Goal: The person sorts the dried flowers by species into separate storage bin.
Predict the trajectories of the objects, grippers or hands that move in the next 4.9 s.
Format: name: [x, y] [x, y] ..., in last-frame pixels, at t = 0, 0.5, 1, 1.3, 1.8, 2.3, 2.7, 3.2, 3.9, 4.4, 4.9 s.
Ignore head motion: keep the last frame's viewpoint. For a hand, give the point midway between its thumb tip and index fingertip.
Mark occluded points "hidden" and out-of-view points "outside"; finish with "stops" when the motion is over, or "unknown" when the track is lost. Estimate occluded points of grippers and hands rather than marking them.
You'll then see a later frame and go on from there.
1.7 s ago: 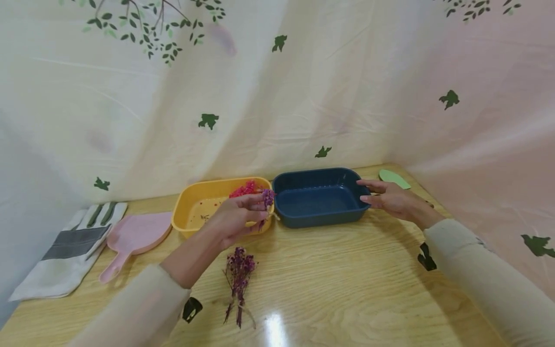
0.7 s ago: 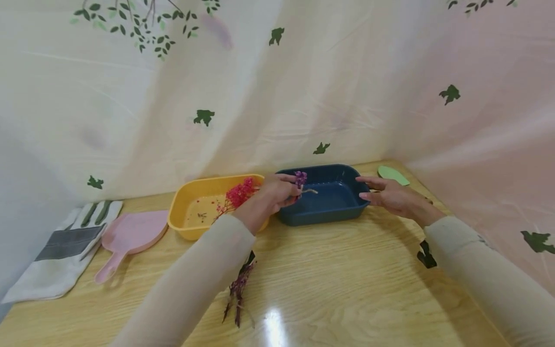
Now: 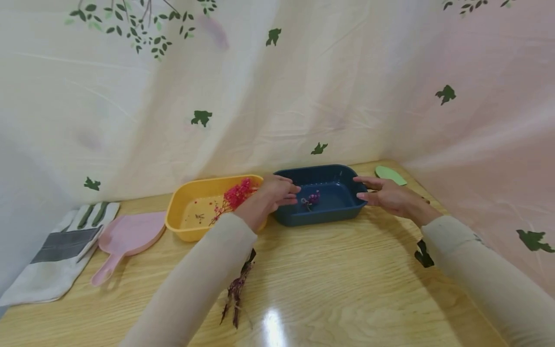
purple dried flower sprig: [231, 274] [231, 274] [231, 274] [231, 274] [231, 272] [234, 272] [245, 274] [230, 257] [228, 258] [235, 261] [247, 284]
long purple dried flower sprig: [238, 287] [238, 287] [238, 287] [238, 287] [237, 279] [238, 277] [248, 279] [238, 268] [239, 273] [237, 278] [244, 304]
left hand: [297, 186] [282, 202] [223, 252] [224, 282] [230, 297] [231, 305] [234, 302] [237, 290] [236, 286] [232, 289] [230, 291]

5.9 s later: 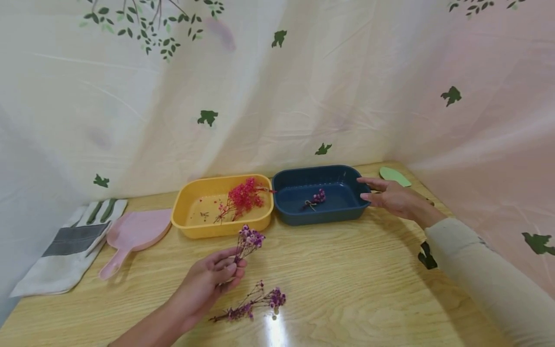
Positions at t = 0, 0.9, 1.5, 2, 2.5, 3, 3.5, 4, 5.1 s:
purple dried flower sprig: [245, 245] [278, 211] [301, 182] [294, 178] [294, 186] [293, 194] stops
long purple dried flower sprig: [252, 305] [252, 305] [252, 305] [252, 305] [252, 305] [252, 305] [252, 305] [255, 297] [254, 274]
left hand: [238, 257] [274, 221] [298, 192] [307, 180] [299, 192] [257, 245] [244, 286] [248, 290] [249, 288]

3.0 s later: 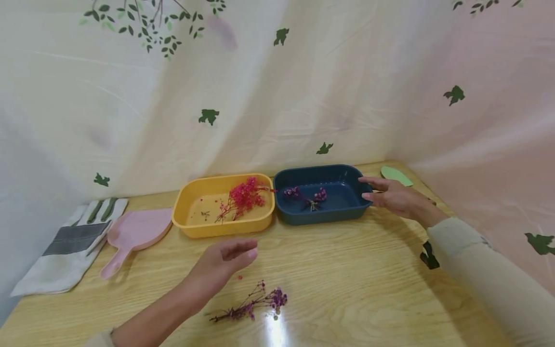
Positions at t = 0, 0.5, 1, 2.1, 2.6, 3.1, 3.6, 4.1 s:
long purple dried flower sprig: [253, 304] [253, 304] [256, 298] [256, 274] [249, 265] [259, 252] [293, 203] [303, 177]
left hand: [259, 245] [245, 286] [250, 290] [250, 289] [245, 272] [255, 257] [291, 212] [305, 183]

